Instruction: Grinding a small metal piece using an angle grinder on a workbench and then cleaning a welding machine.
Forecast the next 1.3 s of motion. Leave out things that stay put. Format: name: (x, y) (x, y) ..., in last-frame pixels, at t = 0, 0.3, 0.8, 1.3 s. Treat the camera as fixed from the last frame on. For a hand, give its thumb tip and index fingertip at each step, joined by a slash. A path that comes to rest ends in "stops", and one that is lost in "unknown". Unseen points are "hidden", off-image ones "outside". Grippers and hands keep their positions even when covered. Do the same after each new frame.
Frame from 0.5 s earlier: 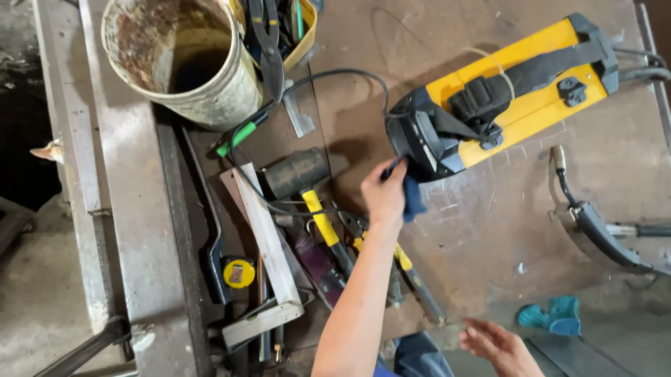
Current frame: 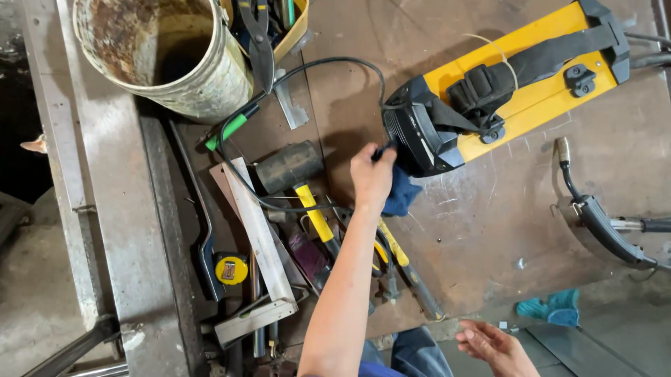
right hand: (474, 334)/(465, 325) (471, 331)/(463, 323) (453, 327)/(445, 319) (454, 326)/(447, 318)

